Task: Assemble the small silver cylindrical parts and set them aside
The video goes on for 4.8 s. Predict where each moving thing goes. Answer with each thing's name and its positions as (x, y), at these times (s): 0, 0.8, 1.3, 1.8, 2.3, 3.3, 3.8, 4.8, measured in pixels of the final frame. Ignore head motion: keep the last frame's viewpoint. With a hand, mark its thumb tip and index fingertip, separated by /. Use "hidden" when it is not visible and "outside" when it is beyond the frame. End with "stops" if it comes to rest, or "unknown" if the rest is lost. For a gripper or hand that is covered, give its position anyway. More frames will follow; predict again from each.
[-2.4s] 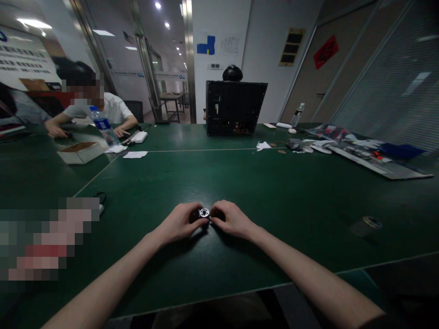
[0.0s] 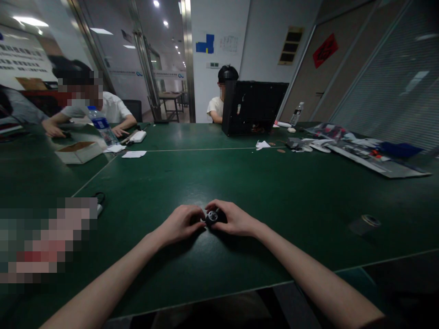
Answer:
small silver cylinder: (213, 218) (211, 218) (208, 218) (206, 218) (205, 218) (206, 219) (207, 217) (311, 192)
tiny metal insert: hidden hidden hidden (216, 210) (216, 218) stops
left hand: (206, 225)/(206, 223) (205, 223)/(204, 221) (208, 225)/(209, 215) (208, 222)/(208, 215) (207, 224)/(207, 214) (205, 228)/(204, 215) stops
right hand: (214, 226)/(206, 212) (212, 225)/(207, 214) (212, 220)/(210, 214) (217, 213)/(215, 211) (218, 224)/(215, 217) (216, 225)/(213, 215) (208, 225)/(204, 209) (308, 197)/(309, 190)

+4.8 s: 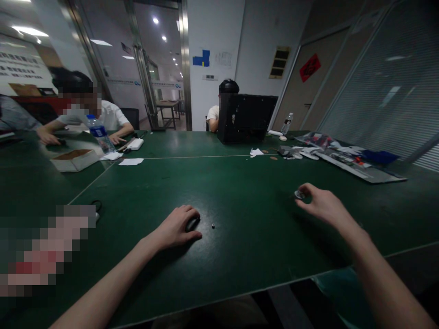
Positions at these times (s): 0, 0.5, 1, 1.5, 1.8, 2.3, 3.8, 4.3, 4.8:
small silver cylinder: (299, 196) (326, 207) stops
tiny metal insert: (213, 226) (213, 226) (213, 226) (213, 226) (208, 224) (204, 219) (203, 220) (203, 221) (206, 217)
left hand: (202, 235)/(201, 219) (203, 235)/(202, 220) (202, 234)/(202, 219) (203, 234)/(202, 219) (204, 234)/(201, 221) (202, 224)/(202, 220) stops
right hand: (297, 202)/(298, 195) (329, 211)/(327, 207) (316, 204)/(321, 197) (225, 231)/(219, 220) (211, 226)/(208, 226) (205, 219)/(203, 218) (207, 223)/(204, 218) (206, 225)/(204, 220) (208, 221)/(205, 219)

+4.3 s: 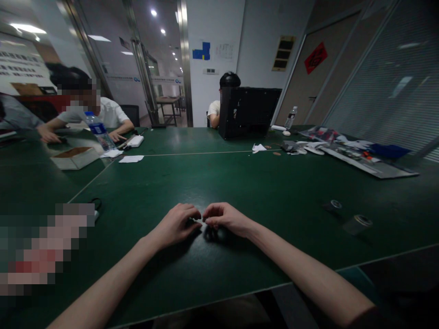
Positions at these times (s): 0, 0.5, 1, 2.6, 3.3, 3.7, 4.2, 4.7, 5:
larger silver cylinder: (357, 225) (357, 225) (357, 225) (355, 218) (225, 226) (205, 226) (204, 229) stops
right hand: (206, 224)/(204, 219) (208, 220)/(205, 218) (334, 195)/(331, 191) (345, 214)/(354, 210) (230, 234)/(216, 220) (208, 241)/(197, 211) (202, 248)/(198, 218) (206, 242)/(198, 219) (202, 243)/(199, 220)

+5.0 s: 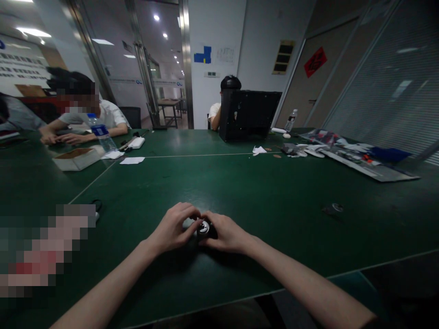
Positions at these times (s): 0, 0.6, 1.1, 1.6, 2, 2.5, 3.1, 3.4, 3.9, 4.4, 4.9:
larger silver cylinder: (203, 230) (203, 230) (204, 229) (202, 227) (202, 219) (203, 217) (203, 223) stops
left hand: (199, 222)/(200, 221) (201, 225)/(203, 227) (204, 234)/(206, 223) (202, 219)/(202, 211) (200, 212)/(199, 207) (200, 211)/(200, 208) (201, 223)/(201, 208) (203, 232)/(205, 216) (202, 231)/(206, 217) (203, 235)/(203, 222) (201, 232)/(206, 219)
right hand: (202, 246)/(199, 222) (202, 244)/(200, 226) (200, 244)/(202, 226) (203, 246)/(199, 213) (202, 229)/(202, 211) (203, 224)/(203, 210) (203, 234)/(203, 211) (202, 240)/(202, 214) (204, 241)/(199, 206) (203, 238)/(201, 209) (204, 236)/(200, 207)

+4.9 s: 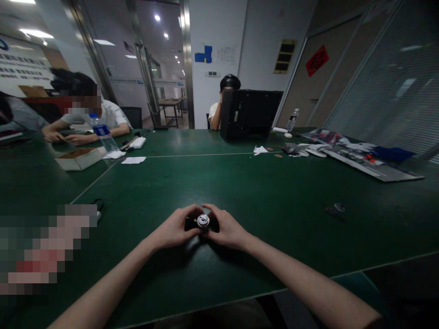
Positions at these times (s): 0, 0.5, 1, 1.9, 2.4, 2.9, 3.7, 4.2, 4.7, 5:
larger silver cylinder: (203, 224) (203, 224) (205, 224) (202, 225) (203, 225) (203, 225) (201, 222) (204, 216) (206, 214) (203, 216)
left hand: (202, 232)/(207, 218) (203, 231)/(206, 221) (205, 233)/(207, 221) (201, 233)/(204, 222) (201, 233)/(205, 221) (204, 235)/(205, 223) (200, 218)/(200, 209) (199, 212)/(200, 214) (199, 214)/(201, 215) (201, 216)/(202, 212)
right hand: (205, 236)/(201, 206) (205, 237)/(200, 209) (202, 236)/(200, 211) (205, 237)/(198, 212) (205, 236)/(198, 211) (205, 237)/(199, 212) (202, 241)/(200, 208) (205, 223)/(202, 209) (208, 218)/(203, 216) (203, 233)/(202, 208)

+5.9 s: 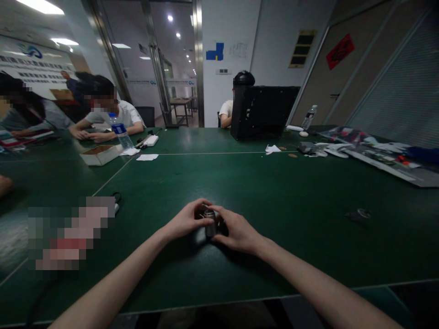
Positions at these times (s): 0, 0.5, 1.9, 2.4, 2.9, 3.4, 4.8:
left hand: (214, 222)/(215, 208) (212, 222)/(216, 206) (220, 234)/(219, 224) (218, 232)/(218, 219) (216, 232)/(218, 218) (215, 233)/(214, 223) (218, 241)/(216, 225)
right hand: (215, 239)/(209, 209) (216, 237)/(207, 210) (217, 219)/(217, 222) (228, 212)/(225, 213) (232, 227)/(224, 218) (219, 231)/(214, 218) (216, 228)/(216, 216)

